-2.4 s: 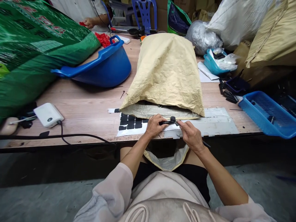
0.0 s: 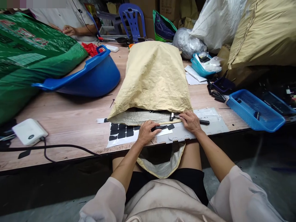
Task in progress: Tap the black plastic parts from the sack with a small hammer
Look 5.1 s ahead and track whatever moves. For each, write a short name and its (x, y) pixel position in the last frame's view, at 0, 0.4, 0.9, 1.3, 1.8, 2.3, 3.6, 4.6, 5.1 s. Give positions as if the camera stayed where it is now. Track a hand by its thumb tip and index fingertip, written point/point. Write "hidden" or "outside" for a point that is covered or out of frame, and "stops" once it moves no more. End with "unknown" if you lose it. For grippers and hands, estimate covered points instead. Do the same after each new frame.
black plastic part: (159, 128) (159, 128) (159, 128) (158, 127) (159, 127) (159, 128) (158, 128) (160, 155) hidden
left hand: (160, 129)/(160, 125) (159, 129)/(160, 126) (159, 129)/(160, 126) (160, 129)/(160, 126) (160, 129)/(159, 126) (160, 129)/(160, 126) (159, 130)/(159, 126) (162, 155)/(161, 160) (168, 146)/(167, 149)

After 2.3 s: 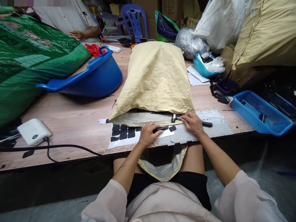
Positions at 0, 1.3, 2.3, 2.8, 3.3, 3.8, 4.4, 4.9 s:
black plastic part: (160, 129) (160, 129) (161, 157) hidden hidden hidden hidden hidden
black plastic part: hidden hidden hidden hidden hidden hidden (148, 114) (160, 128)
left hand: (161, 130)/(161, 127) (161, 131)/(161, 128) (164, 157)/(163, 161) (170, 148)/(169, 150) (147, 112)/(149, 104) (146, 112)/(149, 107) (149, 116)/(148, 116) (160, 131)/(160, 129)

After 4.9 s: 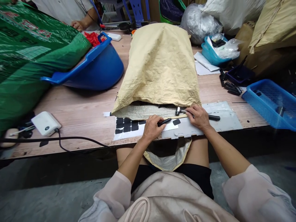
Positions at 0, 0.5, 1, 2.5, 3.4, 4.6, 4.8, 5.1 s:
small hammer with black handle: (197, 115) (198, 114) (188, 126) (198, 115) stops
right hand: (187, 112)/(185, 111) (187, 111)/(185, 110) (181, 121)/(176, 116) (189, 113)/(184, 110) stops

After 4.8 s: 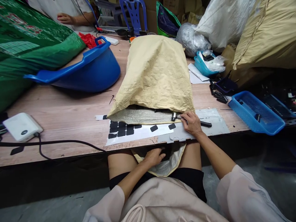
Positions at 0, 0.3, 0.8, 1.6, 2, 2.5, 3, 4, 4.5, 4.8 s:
small hammer with black handle: (191, 121) (191, 121) (192, 120) (192, 121) (191, 121) (192, 120) (191, 121) (189, 135) (192, 121) (191, 119)
black plastic part: hidden hidden (157, 109) (161, 125) (165, 126) (167, 131) (163, 130) stops
left hand: (167, 159)/(168, 153) (161, 132)/(162, 130) (158, 112)/(156, 109) (159, 129)/(159, 127) (155, 125)/(165, 122) (162, 132)/(165, 130) (164, 131)/(163, 128) stops
right hand: (182, 119)/(180, 117) (182, 119)/(180, 117) (182, 118)/(180, 117) (182, 118)/(180, 116) (182, 119)/(180, 117) (182, 119)/(179, 117) (182, 118)/(180, 116) (180, 130)/(172, 123) (183, 117)/(179, 114) (181, 117)/(178, 115)

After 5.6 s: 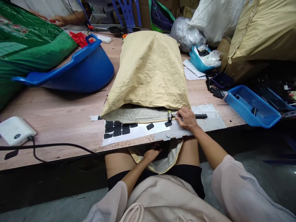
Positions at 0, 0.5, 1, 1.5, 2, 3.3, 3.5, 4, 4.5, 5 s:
small hammer with black handle: (187, 116) (187, 117) (187, 116) (187, 117) (187, 116) (181, 131) (186, 121) (186, 117) stops
black plastic part: hidden hidden hidden (142, 116) (156, 125) (157, 125) (157, 126) (157, 124) hidden hidden
left hand: (160, 150)/(160, 147) (163, 153)/(164, 152) (137, 105)/(134, 103) (143, 118)/(142, 116) (157, 127)/(157, 123) (158, 127)/(159, 124) (158, 127)/(158, 125) (157, 125)/(158, 125) (161, 151)/(163, 147) (140, 122)/(143, 120)
right hand: (176, 116)/(177, 116) (176, 117)/(177, 116) (176, 116)/(177, 116) (176, 116)/(177, 116) (176, 116)/(177, 116) (170, 123)/(170, 124) (174, 115)/(174, 116) stops

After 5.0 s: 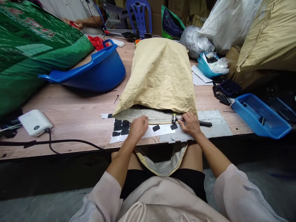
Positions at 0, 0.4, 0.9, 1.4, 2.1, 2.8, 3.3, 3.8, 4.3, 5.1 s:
small hammer with black handle: (192, 121) (191, 122) (192, 121) (192, 121) (191, 121) (186, 129) (182, 135) (191, 123) (193, 119) (193, 120)
black plastic part: hidden hidden (149, 115) (161, 122) (163, 125) (164, 125) (163, 125) (164, 126) (164, 128) hidden
left hand: (147, 123)/(150, 121) (142, 105)/(139, 105) (150, 119)/(150, 117) (163, 126)/(162, 121) (161, 127)/(165, 125) (165, 128)/(164, 126) (166, 128)/(163, 127) (165, 128)/(164, 126) (166, 130)/(165, 129) (169, 150)/(171, 150)
right hand: (179, 120)/(182, 120) (179, 120)/(181, 120) (179, 120)/(182, 120) (178, 120)/(182, 120) (179, 120)/(181, 120) (176, 122)/(176, 123) (171, 127)/(169, 125) (179, 117)/(178, 117) (181, 119)/(182, 119) (181, 119)/(183, 119)

